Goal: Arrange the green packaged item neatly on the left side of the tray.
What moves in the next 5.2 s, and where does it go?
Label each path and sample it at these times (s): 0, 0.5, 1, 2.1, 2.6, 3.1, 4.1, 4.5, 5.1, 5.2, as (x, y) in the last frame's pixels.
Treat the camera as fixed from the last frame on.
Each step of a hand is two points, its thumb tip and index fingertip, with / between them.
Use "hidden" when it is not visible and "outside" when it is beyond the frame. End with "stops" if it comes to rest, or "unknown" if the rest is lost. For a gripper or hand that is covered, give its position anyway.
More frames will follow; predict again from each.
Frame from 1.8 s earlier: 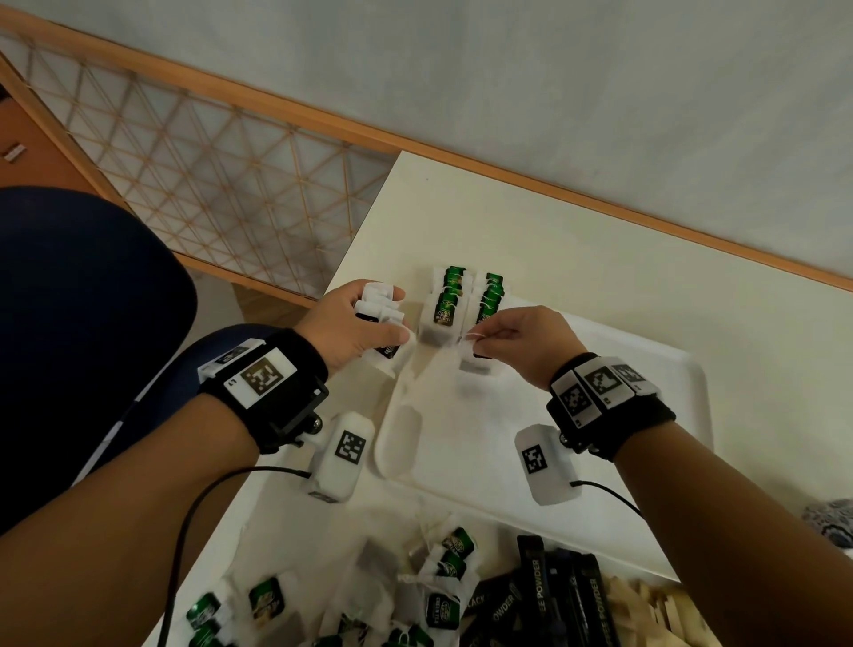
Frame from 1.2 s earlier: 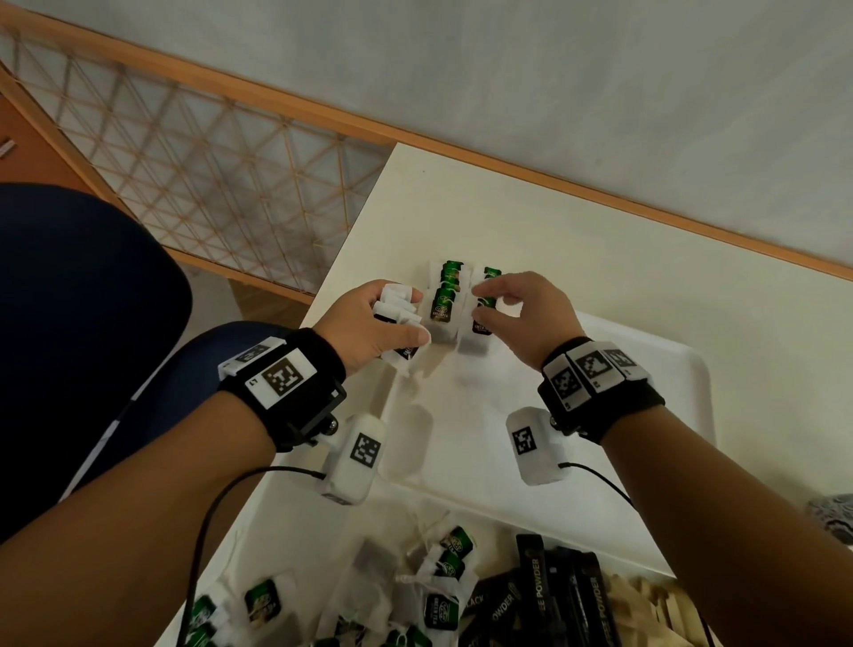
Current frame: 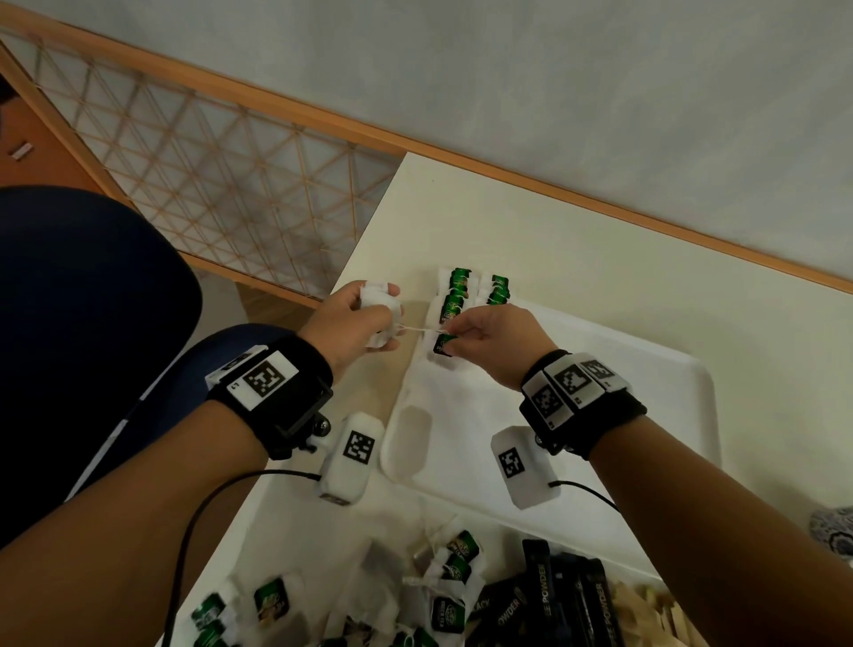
bunch of green-label tea bags: (380, 311) (386, 311) (407, 316) (405, 320) (424, 331) (434, 331) (438, 339) (429, 348) (383, 303) (391, 308)
green-label tea bag: (443, 345) (442, 331) hidden (446, 324) (446, 324) hidden hidden hidden hidden hidden
green-label tea bag: hidden hidden (419, 326) (481, 346) (481, 345) hidden hidden hidden hidden hidden
left hand: (388, 319)/(400, 294) (404, 323)/(400, 290) (442, 346)/(427, 300) (413, 323)/(424, 300) (439, 345)/(438, 307) (455, 361)/(449, 315) (445, 352)/(451, 311) (430, 352)/(438, 311) (381, 296)/(388, 265) (389, 301)/(396, 270)
right hand: (445, 340)/(441, 332) (445, 321)/(442, 315) (429, 321)/(424, 293) (488, 335)/(485, 332) (491, 334)/(488, 329) (448, 339)/(438, 315) (446, 322)/(453, 324) (461, 320)/(453, 311) (442, 336)/(440, 329) (444, 333)/(442, 327)

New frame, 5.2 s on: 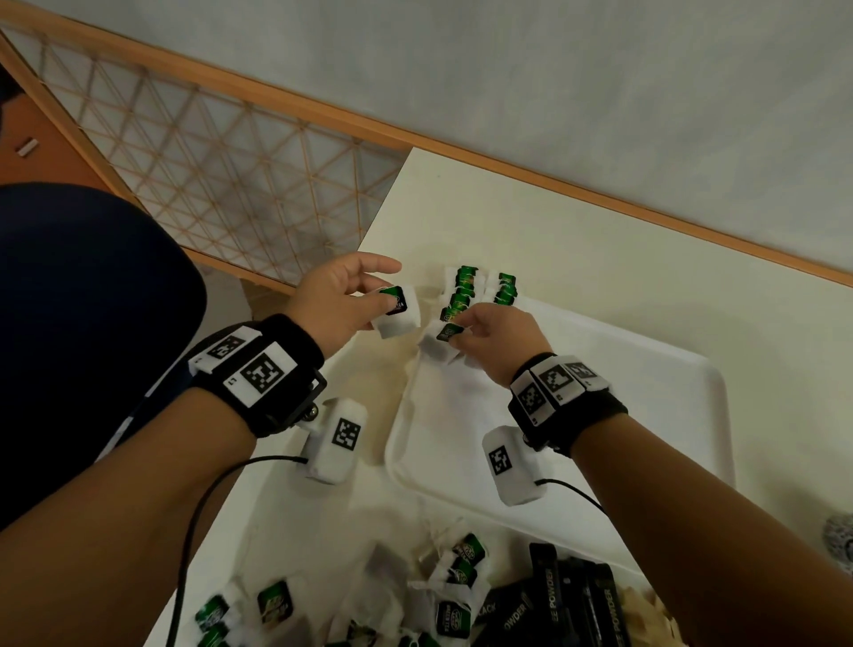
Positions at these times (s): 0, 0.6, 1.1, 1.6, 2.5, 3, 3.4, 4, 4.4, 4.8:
bunch of green-label tea bags: (396, 307) (437, 335) (466, 357) (482, 347) stops
bunch of green-label tea bags: hidden hidden hidden hidden outside outside (409, 645) (439, 642) outside outside
bunch of green-label tea bags: hidden hidden hidden hidden outside outside (361, 609) (349, 577) (333, 576) (370, 569)
left hand: (394, 300)/(402, 268) (436, 330)/(446, 299) (462, 334)/(454, 298) (448, 363)/(428, 303) (358, 578)/(370, 541) outside/(343, 625) outside/(367, 581) (338, 610)/(347, 567) outside/(260, 573) (342, 635)/(335, 591)
right hand: (451, 333)/(448, 326) (473, 311)/(454, 302) (477, 353)/(470, 331) (474, 367)/(510, 305) (442, 579)/(428, 559) outside/(381, 621) outside/(426, 642) (447, 640)/(455, 629) outside/(450, 630) outside

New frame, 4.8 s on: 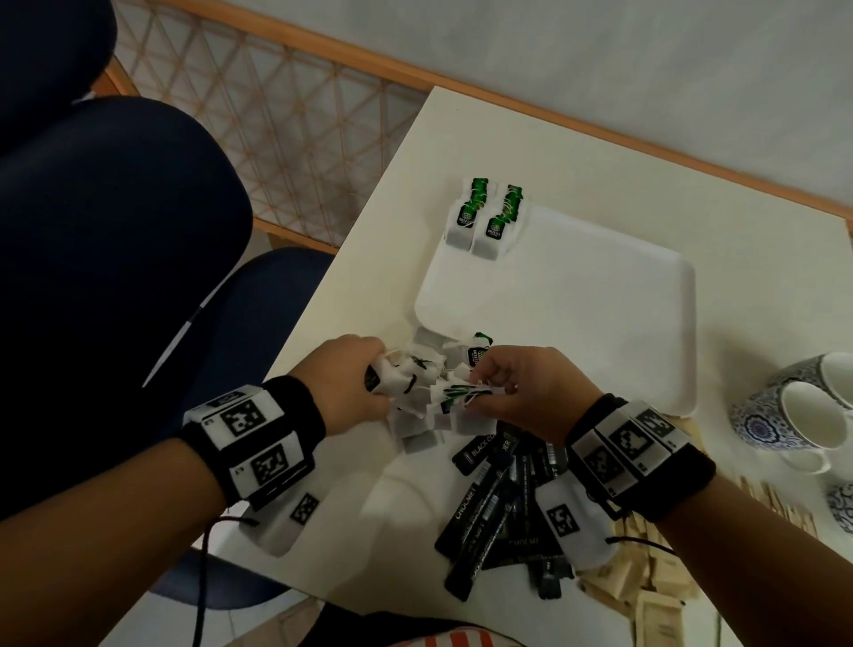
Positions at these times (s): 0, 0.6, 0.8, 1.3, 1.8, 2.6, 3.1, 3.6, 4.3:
bunch of green-label tea bags: (464, 402) (474, 377) (471, 321) (447, 277) (412, 243) (400, 183) (416, 192) (418, 192) (436, 195)
green-label tea bag: hidden hidden hidden (483, 292) (491, 277) (462, 233) (461, 228) (460, 222) hidden
green-label tea bag: hidden hidden hidden hidden (458, 218) (438, 150) (455, 159) (484, 188) (496, 175)
bunch of green-label tea bags: (404, 380) (427, 390) stops
left hand: (388, 398)/(382, 373) (440, 361)/(474, 313) (478, 349)/(499, 301) (477, 310)/(484, 291) (436, 264)/(439, 250) (426, 203)/(424, 181) (439, 213)/(441, 192) (421, 210)/(439, 200) (458, 229)/(456, 208)
right hand: (467, 401)/(473, 391) (479, 382)/(486, 363) (476, 339)/(483, 316) (480, 286)/(486, 255) (504, 265)/(489, 248) (472, 217)/(457, 213) (479, 174)/(470, 186) (491, 224)/(484, 222) (491, 201)/(489, 199)

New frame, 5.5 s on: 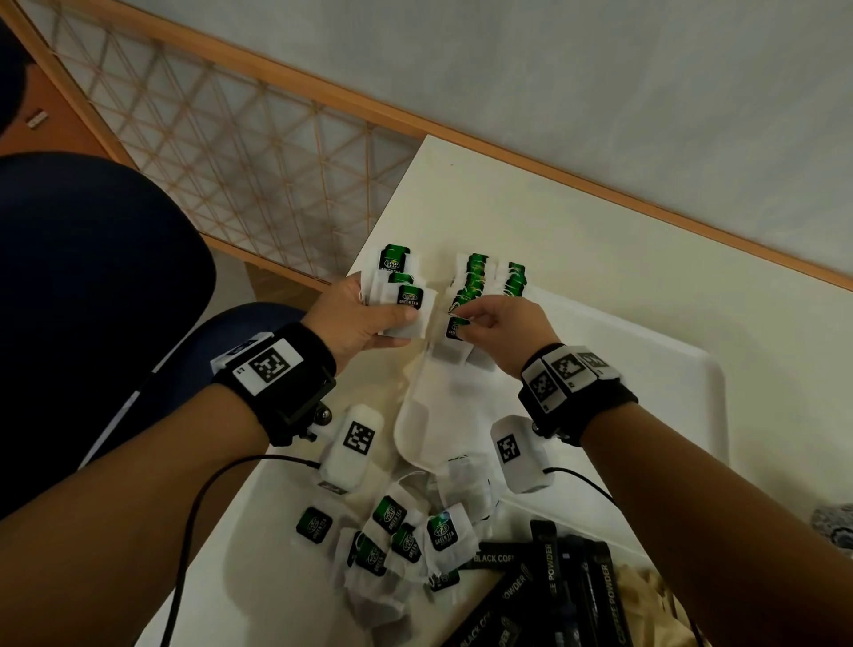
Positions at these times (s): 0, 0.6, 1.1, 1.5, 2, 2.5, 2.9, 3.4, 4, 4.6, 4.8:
bunch of green-label tea bags: (395, 276) (425, 296) (418, 279) (430, 284) (397, 275) (390, 262) (412, 280) (411, 285) (443, 327) (436, 311) (432, 315)
green-label tea bag: (408, 306) (468, 337) (495, 351) (496, 352) hidden hidden hidden hidden hidden hidden hidden
green-label tea bag: hidden hidden (429, 303) (453, 321) (445, 341) (447, 347) stops
green-label tea bag: hidden hidden hidden hidden hidden (403, 291) (434, 314) (490, 361) (489, 359) hidden hidden
green-label tea bag: hidden hidden hidden hidden hidden hidden hidden hidden (451, 328) (482, 357) (480, 375)
left hand: (413, 311)/(411, 284) (445, 318)/(445, 306) (422, 309)/(428, 290) (446, 322)/(447, 298) (410, 282)/(414, 279) (408, 295)/(412, 279) (438, 321)/(439, 296) (421, 288)/(429, 298) (455, 337)/(458, 322) (436, 309)/(440, 323) (433, 311)/(445, 302)
right hand: (460, 325)/(453, 312) (475, 331)/(466, 309) (496, 343)/(491, 334) (501, 316)/(496, 312) (460, 334)/(452, 327) (461, 335)/(456, 331) (470, 292)/(460, 303) (499, 356)/(491, 350) (497, 322)/(494, 319) (488, 346)/(482, 341) (492, 363)/(488, 359)

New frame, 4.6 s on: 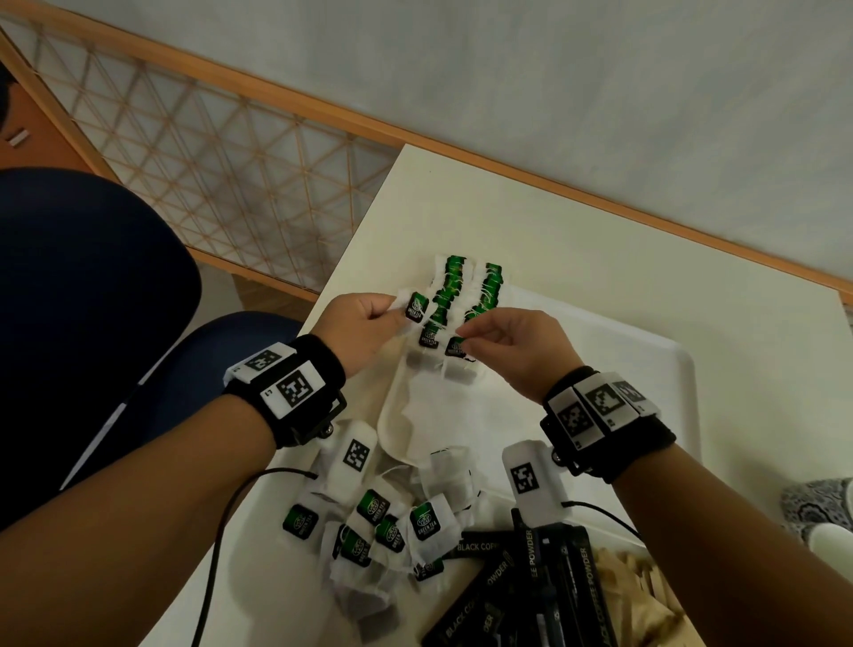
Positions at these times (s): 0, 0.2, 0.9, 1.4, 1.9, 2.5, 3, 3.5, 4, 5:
bunch of green-label tea bags: (413, 310) (410, 313) (420, 327) (422, 351) (425, 344) stops
green-label tea bag: (458, 352) (458, 369) (461, 369) (466, 362) stops
bunch of green-label tea bags: (393, 526) (393, 526) (393, 526) (393, 526) (393, 526) (393, 526) (393, 526) (393, 533) (400, 536) (396, 462)
left hand: (413, 308)/(418, 321) (411, 310)/(422, 301) (422, 335)/(429, 321) (429, 356)/(435, 342) (425, 376)/(406, 319) (437, 358)/(412, 310) (394, 557)/(368, 456) (422, 565)/(392, 519) (415, 543)/(411, 540) (434, 475)/(433, 452)
right hand: (465, 341)/(458, 336) (469, 358)/(465, 354) (472, 354)/(466, 351) (477, 350)/(471, 346) (463, 393)/(510, 328) (467, 375)/(493, 334) (443, 475)/(457, 455) (438, 523)/(435, 505) (429, 553)/(436, 545) (457, 471)/(450, 440)

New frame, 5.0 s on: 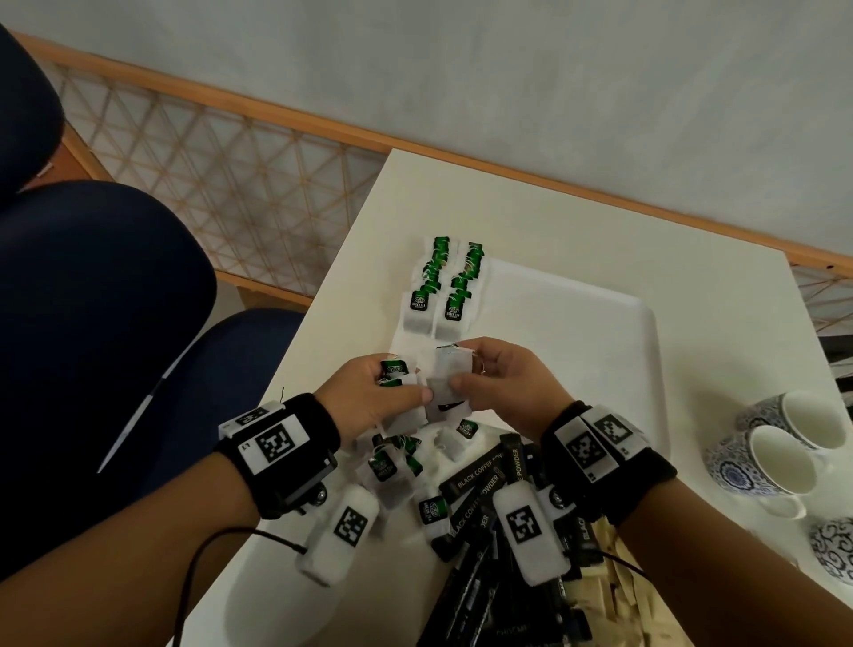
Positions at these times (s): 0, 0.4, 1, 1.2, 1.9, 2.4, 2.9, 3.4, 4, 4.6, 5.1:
bunch of green-label tea bags: (399, 388) (403, 382) (408, 365) (406, 368) (401, 351) (381, 345) (337, 309) (346, 299) (384, 306) (376, 303) (395, 308)
green-label tea bag: (450, 374) (452, 370) (450, 382) (454, 378) (450, 362) (436, 321) (424, 314) (412, 318) hidden hidden hidden
green-label tea bag: hidden hidden hidden hidden hidden (397, 335) (370, 306) (381, 297) (421, 313) (454, 328) (452, 320)
green-label tea bag: hidden hidden hidden hidden hidden hidden hidden hidden (399, 300) (408, 311) (425, 321)
left hand: (430, 393)/(428, 380) (437, 393)/(433, 377) (437, 374)/(428, 368) (443, 375)/(441, 370) (431, 363)/(422, 345) (409, 360)/(402, 338) (356, 318)/(346, 295) (367, 311)/(358, 287) (404, 319)/(399, 298) (393, 297)/(393, 293) (414, 309)/(414, 296)
right hand: (448, 385)/(441, 361) (450, 351)/(455, 347) (469, 380)/(453, 378) (481, 371)/(468, 367) (447, 368)/(458, 353) (452, 313)/(445, 288) (437, 300)/(423, 297) (422, 305)/(410, 299) (429, 303)/(422, 292) (463, 314)/(454, 313) (449, 291)/(446, 287)

